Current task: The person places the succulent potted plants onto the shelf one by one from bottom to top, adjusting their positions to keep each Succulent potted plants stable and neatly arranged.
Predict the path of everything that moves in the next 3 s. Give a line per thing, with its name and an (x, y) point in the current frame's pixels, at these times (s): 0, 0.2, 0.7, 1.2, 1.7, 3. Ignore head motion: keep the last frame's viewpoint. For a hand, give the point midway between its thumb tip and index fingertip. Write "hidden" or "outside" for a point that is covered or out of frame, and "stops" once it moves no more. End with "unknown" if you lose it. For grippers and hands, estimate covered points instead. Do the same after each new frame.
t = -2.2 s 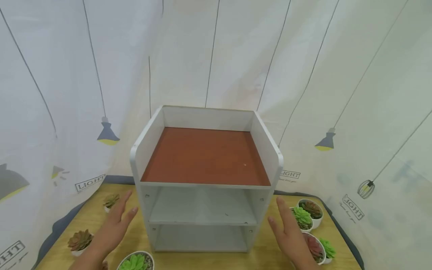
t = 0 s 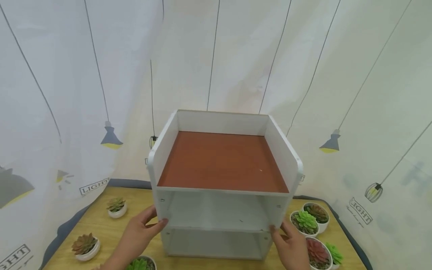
white shelf with red-brown top: (222, 184) (226, 184) (233, 182) stops
left hand: (172, 204) (175, 204) (180, 202) (181, 203) (181, 203) (171, 204)
right hand: (269, 213) (273, 213) (277, 211) (279, 211) (279, 211) (275, 220)

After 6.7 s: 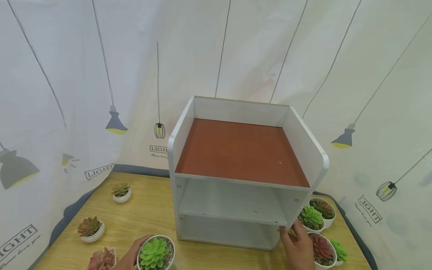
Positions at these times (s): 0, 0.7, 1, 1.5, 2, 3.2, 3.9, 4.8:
green succulent in round white pot: hidden (173, 251) (185, 252) (202, 252) (213, 250) (233, 241) (243, 240) (254, 240)

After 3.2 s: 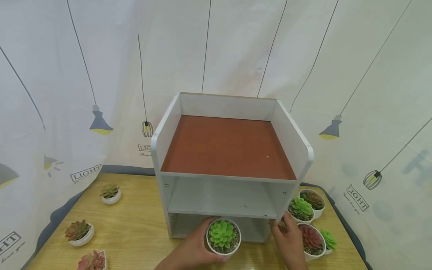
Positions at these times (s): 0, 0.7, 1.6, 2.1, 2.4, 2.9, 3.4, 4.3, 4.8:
green succulent in round white pot: (223, 237) (234, 235) (244, 235) (248, 234) (250, 233) (251, 231) (251, 230) (252, 229) (252, 226)
left hand: (224, 232) (235, 230) (244, 228) (248, 227) (249, 225) (249, 224) (247, 225) stops

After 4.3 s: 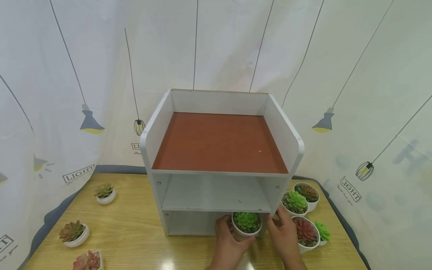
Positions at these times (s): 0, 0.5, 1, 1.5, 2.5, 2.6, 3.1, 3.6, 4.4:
left hand: (242, 221) (241, 222) (243, 223) (239, 224) (222, 226) (219, 226) (198, 221) (172, 219) (130, 223)

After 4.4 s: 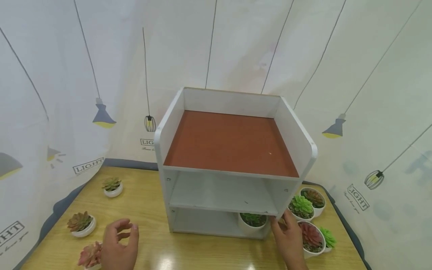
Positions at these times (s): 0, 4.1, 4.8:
pink succulent in square white pot: (91, 256) (104, 246) (118, 243)
left hand: (137, 217) (113, 244) unknown

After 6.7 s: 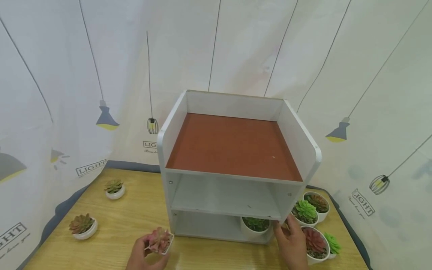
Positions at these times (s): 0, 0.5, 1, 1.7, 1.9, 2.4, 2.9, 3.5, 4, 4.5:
pink succulent in square white pot: (160, 241) (171, 242) (184, 239) (200, 236) (205, 237) (215, 237) (219, 235) stops
left hand: (167, 240) (175, 239) (189, 237) (204, 234) (208, 235) (217, 235) (221, 235) stops

